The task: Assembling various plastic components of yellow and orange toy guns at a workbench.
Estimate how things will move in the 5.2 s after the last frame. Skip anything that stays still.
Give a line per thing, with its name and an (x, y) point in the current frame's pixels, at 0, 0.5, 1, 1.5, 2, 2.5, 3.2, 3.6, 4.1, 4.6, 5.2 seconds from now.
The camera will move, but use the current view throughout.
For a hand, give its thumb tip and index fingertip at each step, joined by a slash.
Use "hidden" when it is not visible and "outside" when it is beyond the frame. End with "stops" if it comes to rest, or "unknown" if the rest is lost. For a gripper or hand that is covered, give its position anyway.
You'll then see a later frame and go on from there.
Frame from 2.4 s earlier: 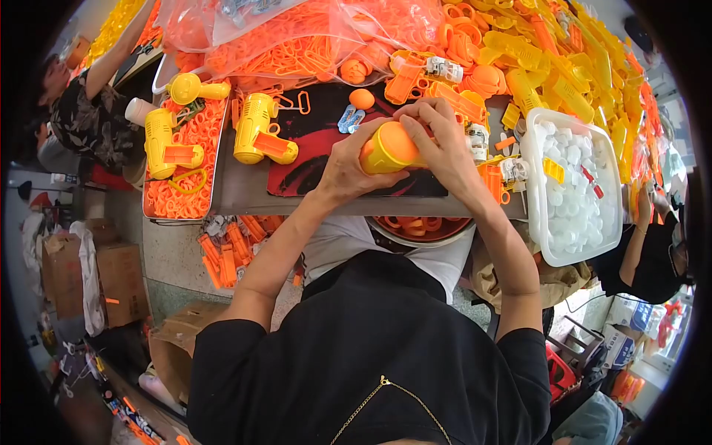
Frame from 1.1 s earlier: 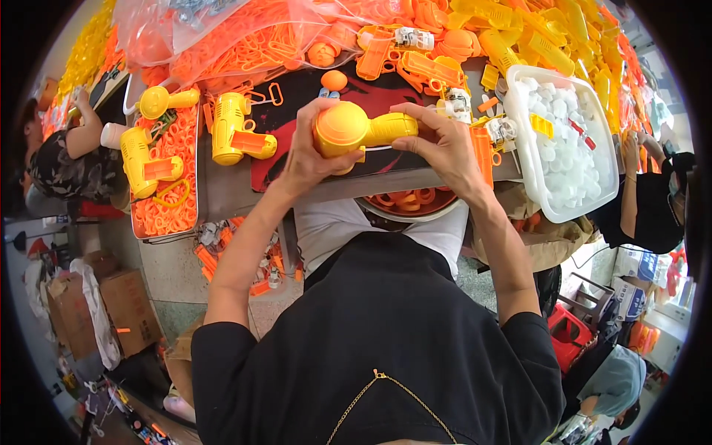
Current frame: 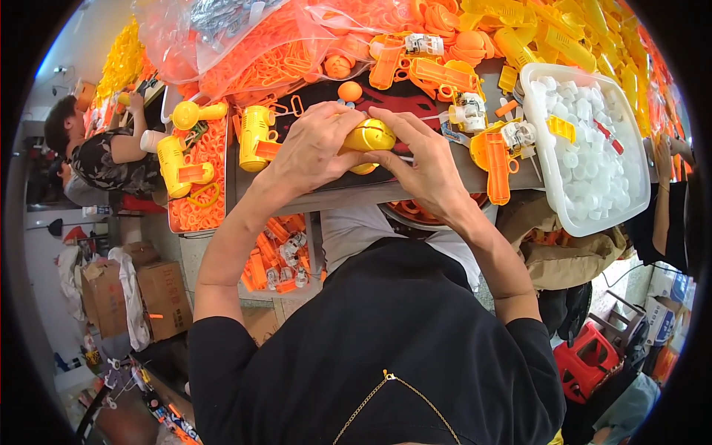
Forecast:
yellow toy gun with orange rear cap: (365, 138) (381, 136) (376, 137) (386, 140) (396, 146) (394, 142) (403, 134) (401, 133) (403, 133) (411, 136) (365, 172)
left hand: (371, 159)/(362, 118) (381, 154)/(379, 118) (377, 155)/(375, 122) (391, 157)/(380, 128) (399, 161)/(387, 139) (381, 155)/(384, 125) (392, 141)/(389, 117) (392, 144)/(388, 115) (384, 148)/(391, 115) (390, 147)/(393, 114) (369, 146)/(374, 129)
right hand: (369, 160)/(372, 115) (383, 155)/(385, 109) (379, 155)/(381, 117) (388, 154)/(389, 120) (393, 158)/(396, 125) (397, 153)/(402, 123) (397, 146)/(405, 118) (400, 148)/(402, 114) (400, 148)/(403, 114) (404, 149)/(409, 119) (422, 136)/(413, 105)

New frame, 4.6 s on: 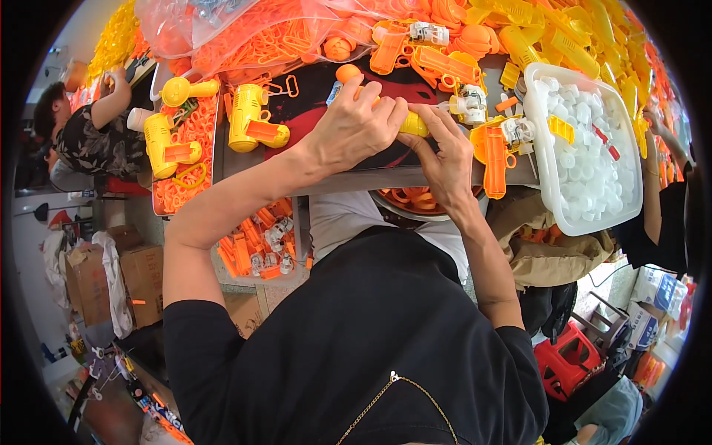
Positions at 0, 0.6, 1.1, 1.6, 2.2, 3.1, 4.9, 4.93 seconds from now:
yellow toy gun with orange rear cap: (412, 123) (364, 156) (301, 133) (309, 131) (388, 112) (408, 118) (304, 179) (301, 180)
left hand: (388, 133)/(394, 99) (370, 129)/(375, 113) (310, 124)/(297, 105) (321, 126)/(297, 105) (403, 118)/(382, 95) (407, 136)/(392, 107) (293, 158)/(296, 144) (291, 159)/(294, 145)
right hand: (404, 136)/(411, 106) (426, 123)/(419, 91) (410, 130)/(405, 115) (355, 73)/(345, 60) (415, 97)/(407, 79) (414, 111)/(406, 99) (334, 77)/(336, 74) (340, 72)/(342, 69)

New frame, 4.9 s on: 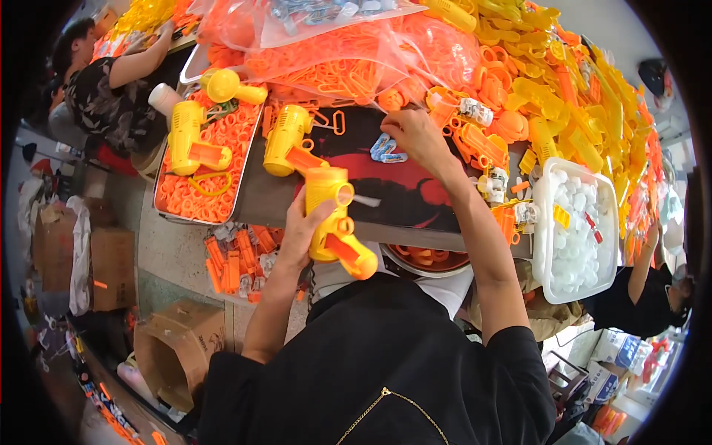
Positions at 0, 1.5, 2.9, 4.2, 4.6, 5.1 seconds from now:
yellow toy gun with orange rear cap: (332, 220) (345, 213) (372, 169) (413, 181) (408, 193) (407, 193)
orange plastic ring: hidden hidden (433, 192) hidden (432, 213) (434, 214)
left hand: (328, 198)/(329, 183) (349, 202)/(343, 180) (386, 183)/(364, 129) (434, 181)/(414, 152) (395, 157)/(391, 133) (356, 130)/(354, 126)
right hand: (388, 124)/(389, 121) (429, 62)/(422, 57) (423, 204)/(438, 174) (435, 183)/(420, 164) (450, 181)/(447, 170) (437, 157)/(440, 144)

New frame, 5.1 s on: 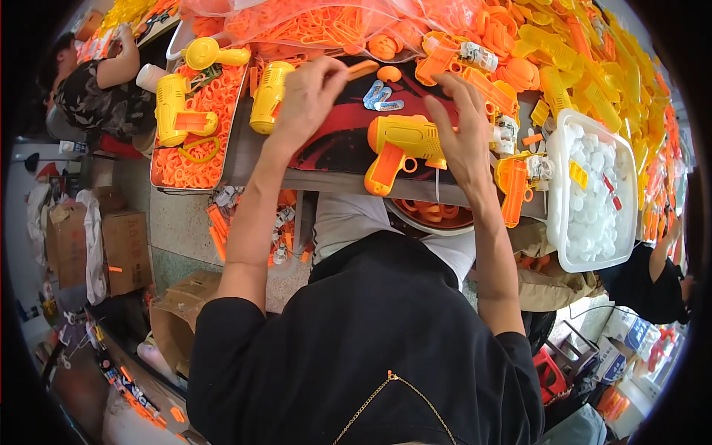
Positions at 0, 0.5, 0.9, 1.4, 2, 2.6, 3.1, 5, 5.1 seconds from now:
yellow toy gun with orange rear cap: (405, 142) (393, 142) (396, 146) (372, 140) (412, 133) (415, 136) (409, 136) stops
orange plastic ring: (436, 165) (431, 165) (428, 166) (400, 154) (436, 152) (443, 156) hidden hidden hidden
orange oval plastic frame: (358, 70) (413, 128) (384, 139) (365, 136) (403, 126) (399, 127) (402, 130) (409, 132) (413, 135)
blue oval label plate: hidden hidden hidden (386, 109) (439, 110) (412, 128) (411, 130) (411, 132) (413, 135)
left hand: (347, 79)/(345, 76) (383, 128)/(389, 113) (379, 141)/(376, 124) (348, 140)/(342, 126) (393, 129)/(387, 109) (401, 135)/(403, 121) (395, 136)/(400, 122) (379, 134)/(390, 112) (376, 130)/(383, 104)
right hand: (437, 102)/(439, 88) (401, 130)/(407, 124) (418, 110)/(422, 106) (392, 108)/(406, 105) (453, 103)/(455, 100) (433, 123)/(439, 119) (434, 136)/(435, 123) (419, 149)/(419, 104) (420, 155)/(420, 106)

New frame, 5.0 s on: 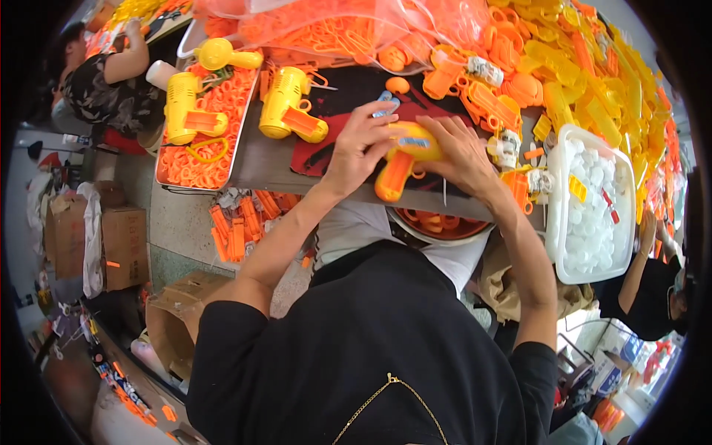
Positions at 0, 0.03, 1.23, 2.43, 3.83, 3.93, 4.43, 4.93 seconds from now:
yellow toy gun with orange rear cap: (409, 148) (409, 147) (394, 147) (414, 152) (411, 146) stops
orange plastic ring: hidden hidden (374, 163) (389, 169) hidden hidden hidden hidden
orange oval plastic frame: hidden hidden hidden (432, 137) (409, 137) (409, 137) (402, 138) (407, 140)
blue oval label plate: hidden hidden hidden hidden (446, 139) (432, 137) (407, 137) (408, 140)
left hand: (383, 145)/(395, 123) (381, 141)/(388, 115) (312, 57)/(308, 50) (410, 137)/(406, 122) (400, 146)/(401, 130) stops
right hand: (421, 160)/(423, 116) (423, 166)/(424, 117) (402, 120)/(404, 112) (427, 134)/(431, 132) (460, 135)/(467, 133) (448, 136)/(454, 134) (433, 154)/(426, 136) (422, 139)/(422, 124)

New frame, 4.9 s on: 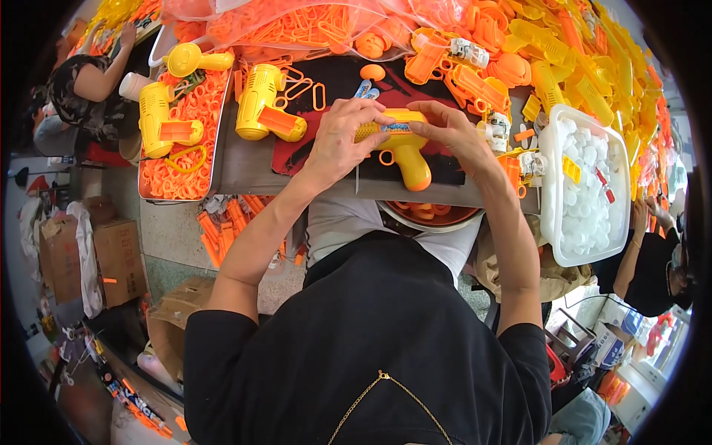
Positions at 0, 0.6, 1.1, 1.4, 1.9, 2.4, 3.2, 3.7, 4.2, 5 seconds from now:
yellow toy gun with orange rear cap: (398, 135) (398, 134) (396, 135) (392, 150) (538, 280) hidden hidden hidden hidden hidden
orange oval plastic frame: (394, 128) (395, 128) (391, 128) (390, 145) hidden hidden hidden hidden hidden hidden
blue oval label plate: (395, 128) (400, 127) (392, 127) (394, 147) hidden hidden hidden hidden hidden hidden
open toy gun half with white motor and orange grip: (518, 169) (518, 169) (518, 169) (518, 169) (518, 169) (518, 169) (510, 171) (473, 187) (380, 128) (389, 134)
right hand: (409, 127)/(409, 110) (411, 121)/(408, 112) (406, 125)/(404, 112) (394, 162)/(406, 124) (542, 281)/(558, 287) (471, 192)/(473, 180) (489, 204)/(519, 190) (439, 231)/(463, 211) (522, 117)/(526, 103) outside

